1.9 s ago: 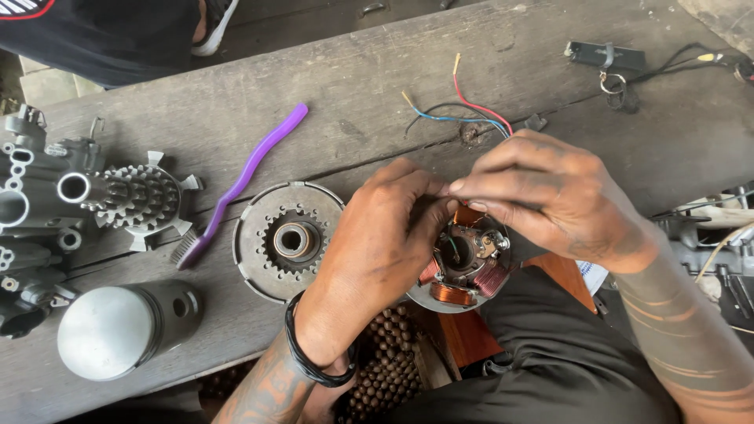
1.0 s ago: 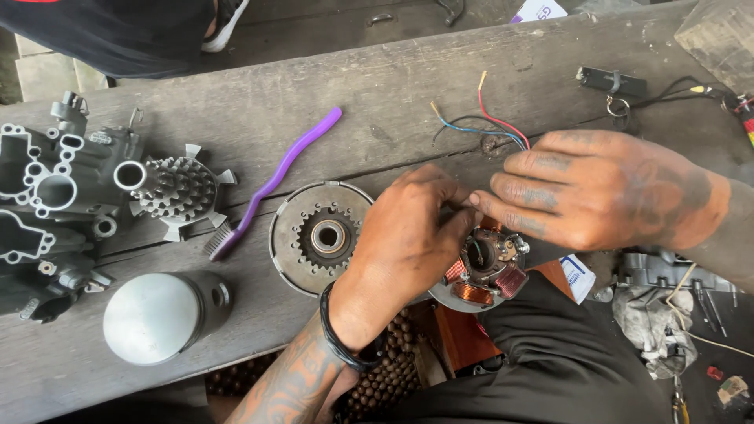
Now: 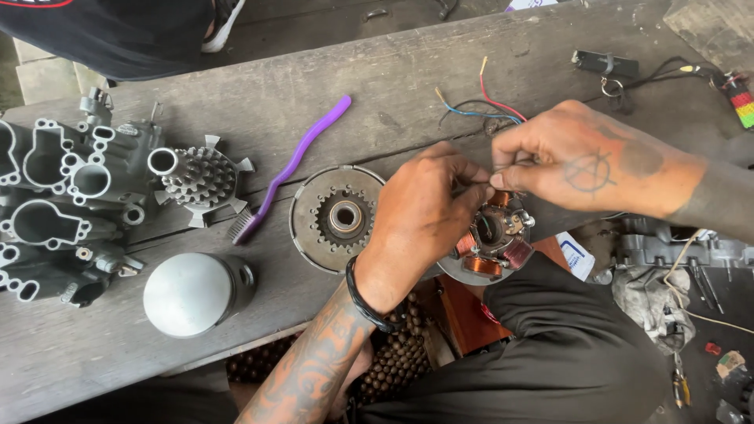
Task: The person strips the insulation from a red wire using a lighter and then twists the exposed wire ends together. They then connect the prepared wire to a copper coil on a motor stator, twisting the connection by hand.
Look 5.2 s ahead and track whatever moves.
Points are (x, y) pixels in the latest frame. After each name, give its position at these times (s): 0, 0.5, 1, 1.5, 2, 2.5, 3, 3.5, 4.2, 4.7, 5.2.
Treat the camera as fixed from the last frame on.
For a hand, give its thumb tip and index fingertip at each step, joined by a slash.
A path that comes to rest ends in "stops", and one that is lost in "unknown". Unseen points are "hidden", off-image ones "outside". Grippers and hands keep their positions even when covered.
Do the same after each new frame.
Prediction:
short red wire with white marks: hidden (504, 187) hidden hidden hidden (514, 204) (514, 204) (514, 204) hidden hidden (518, 187)
left hand: (477, 197)/(481, 188) (475, 196)/(479, 192) (473, 198)/(478, 191) (478, 201)/(484, 197) (482, 200)/(482, 193) (480, 201)/(484, 192) (484, 200)/(485, 194) (482, 201)/(484, 195) (479, 206)/(487, 198) (489, 202)/(488, 195) (481, 203)/(499, 196)
right hand: (509, 185)/(522, 190) (511, 167)/(523, 185) (518, 180)/(505, 181) (514, 186)/(518, 198) (531, 179)/(498, 172) (507, 187)/(509, 192) (543, 175)/(503, 170) (508, 188)/(524, 200) (529, 183)/(511, 176) (502, 181)/(523, 203) (524, 211)/(520, 192)

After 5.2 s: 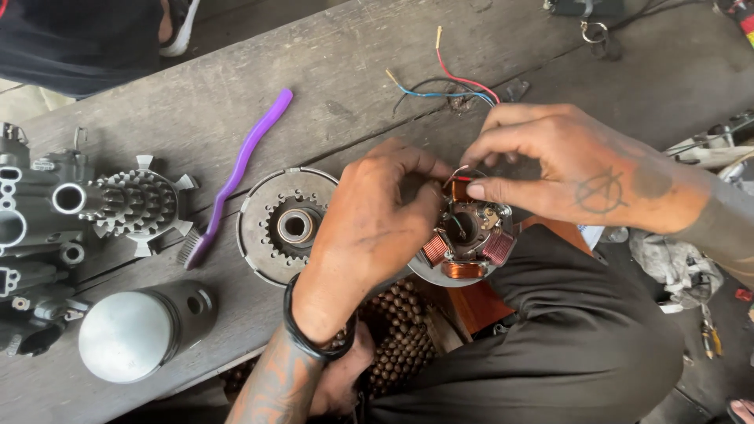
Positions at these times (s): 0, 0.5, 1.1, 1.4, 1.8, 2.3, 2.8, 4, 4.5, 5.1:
short red wire with white marks: (467, 171) (458, 181) (490, 164) (490, 169) (496, 163) (495, 164) (493, 164) (505, 157) (487, 164) (475, 182)
left hand: (423, 196)/(444, 184) (425, 204)/(456, 145) (432, 208)/(452, 157) (443, 205)/(462, 165) (462, 189)/(465, 178) (461, 188)/(462, 184) (450, 197)/(449, 169) (456, 190)/(450, 171) (448, 192)/(450, 188) (455, 198)/(459, 192)
right hand: (478, 195)/(475, 174) (479, 186)/(477, 185) (475, 189)/(472, 175) (471, 189)/(476, 173) (475, 187)/(473, 171) (472, 190)/(473, 171) (472, 184)/(472, 179) (477, 182)/(461, 180) (479, 184)/(470, 171) (477, 180)/(478, 165)

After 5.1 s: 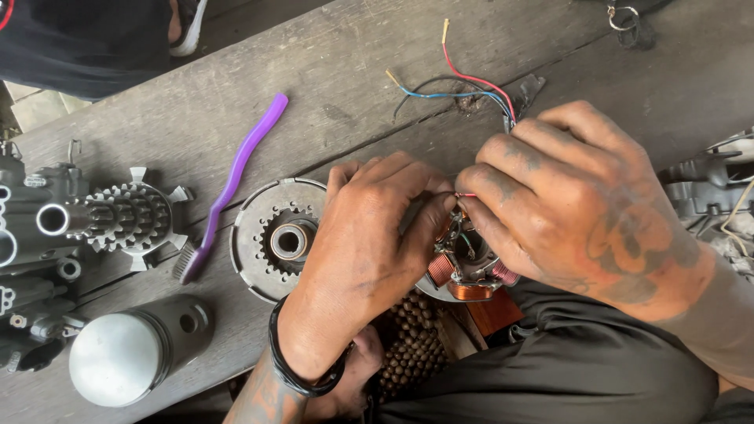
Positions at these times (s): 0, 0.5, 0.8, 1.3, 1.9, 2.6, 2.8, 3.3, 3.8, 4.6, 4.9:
short red wire with white marks: (467, 196) (468, 188) (474, 183) (475, 183) (471, 187) (469, 192) (468, 194) (467, 197) (493, 187) (469, 189) (470, 194)
left hand: (445, 212)/(449, 206) (438, 212)/(442, 204) (434, 216)/(444, 199) (437, 214)/(443, 209) (436, 210)/(437, 208) (426, 215)/(432, 209) (430, 206)/(435, 222) (443, 216)/(441, 227) (446, 202)/(441, 193) (444, 201)/(446, 200) (448, 204)/(447, 199)
right hand: (469, 193)/(469, 178) (466, 185)/(486, 183) (472, 200)/(479, 187) (473, 199)/(476, 187) (466, 206)/(451, 185) (462, 207)/(454, 195) (474, 202)/(467, 190) (477, 209)/(468, 193) (483, 207)/(473, 184) (476, 200)/(470, 187) (478, 193)/(479, 181)

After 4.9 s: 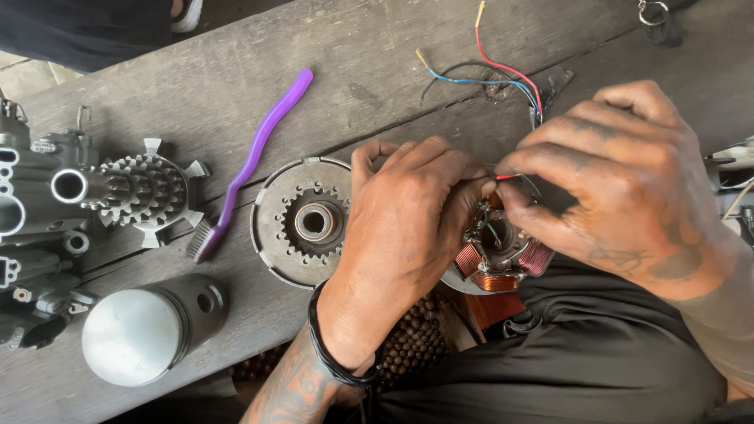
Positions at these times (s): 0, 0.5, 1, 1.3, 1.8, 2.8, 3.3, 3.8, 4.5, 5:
short red wire with white marks: (507, 178) (518, 178) (517, 175) (509, 177) (500, 178) (550, 181) (543, 183) (536, 185) (523, 179) (530, 172)
left hand: (486, 186)/(484, 182) (482, 197)/(487, 192) (484, 200)/(487, 196) (489, 193)/(484, 194) (477, 192)/(483, 189) (481, 192)/(484, 189) (479, 190)/(486, 196) (478, 199)/(490, 187) (486, 192)/(487, 189) (484, 188)/(491, 185)
right hand: (512, 178)/(516, 166) (514, 173)/(526, 175) (512, 193)/(499, 174) (509, 201)/(494, 170) (508, 193)/(499, 172) (505, 193)/(506, 188) (504, 201)/(516, 187) (513, 197)/(519, 177) (511, 179)/(527, 164) (505, 195)/(506, 174)

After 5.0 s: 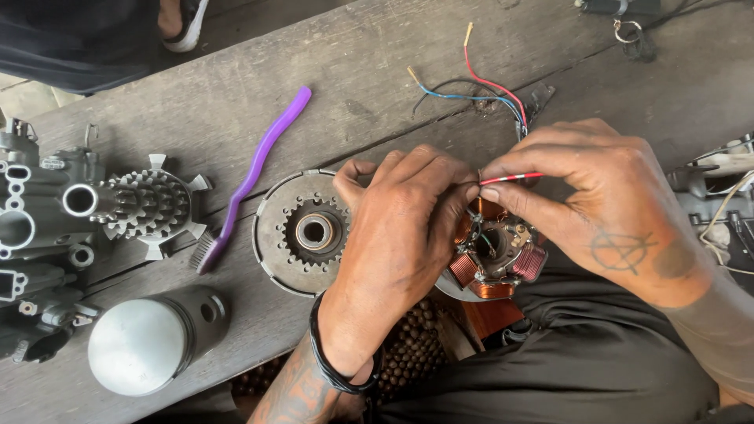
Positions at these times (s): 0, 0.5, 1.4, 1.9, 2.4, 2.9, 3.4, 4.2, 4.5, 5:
short red wire with white marks: (512, 178) (497, 179) (508, 173) (491, 207) (475, 239) (490, 201) (474, 169) (482, 146) (479, 155) (477, 159)
motor stator with copper coils and leads: (492, 245) (492, 245) (492, 245) (475, 275) (463, 288) (478, 303) (468, 271) (458, 248) (453, 247) (459, 239)
left hand: (470, 194)/(477, 191) (470, 193)/(467, 173) (470, 207)/(469, 178) (464, 226)/(442, 163) (492, 333)/(424, 277) (482, 343)/(447, 309) (461, 338)/(462, 298) (434, 291)/(392, 302) (418, 293)/(384, 321) (448, 184)/(446, 156)
right hand: (490, 200)/(491, 181) (502, 199)/(490, 180) (494, 199)/(487, 183) (479, 253)/(474, 232) (462, 260)/(464, 250) (474, 223)/(470, 214) (453, 189)/(453, 180) (461, 161)/(459, 156) (458, 174)/(454, 160) (464, 182)/(466, 167)

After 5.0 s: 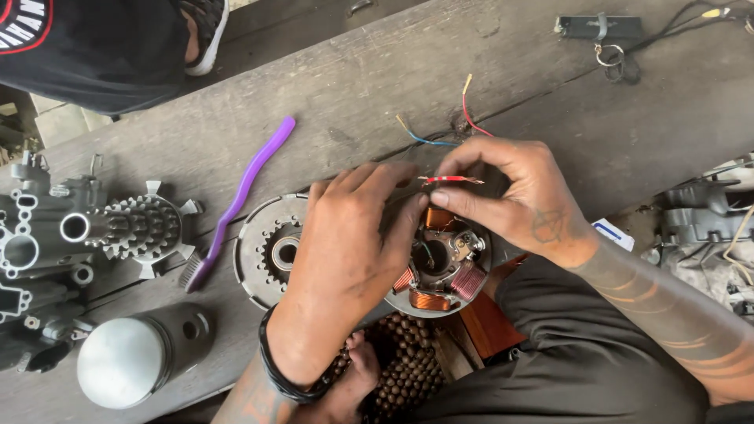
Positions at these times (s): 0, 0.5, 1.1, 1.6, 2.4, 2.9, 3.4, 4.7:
short red wire with white marks: (450, 179) (446, 179) (469, 198) hidden hidden hidden hidden (447, 193)
left hand: (419, 204)/(419, 177) (419, 204)/(422, 179) (423, 205)/(422, 180) (434, 212)/(426, 199) (418, 212)/(417, 197) (416, 198)/(415, 211) (422, 194)/(423, 172) (403, 204)/(410, 186)
right hand: (442, 201)/(443, 187) (446, 192)/(449, 185) (449, 202)/(444, 183) (449, 198)/(446, 186) (444, 198)/(431, 192) (444, 203)/(437, 194) (447, 183)/(442, 197) (502, 217)/(483, 197)

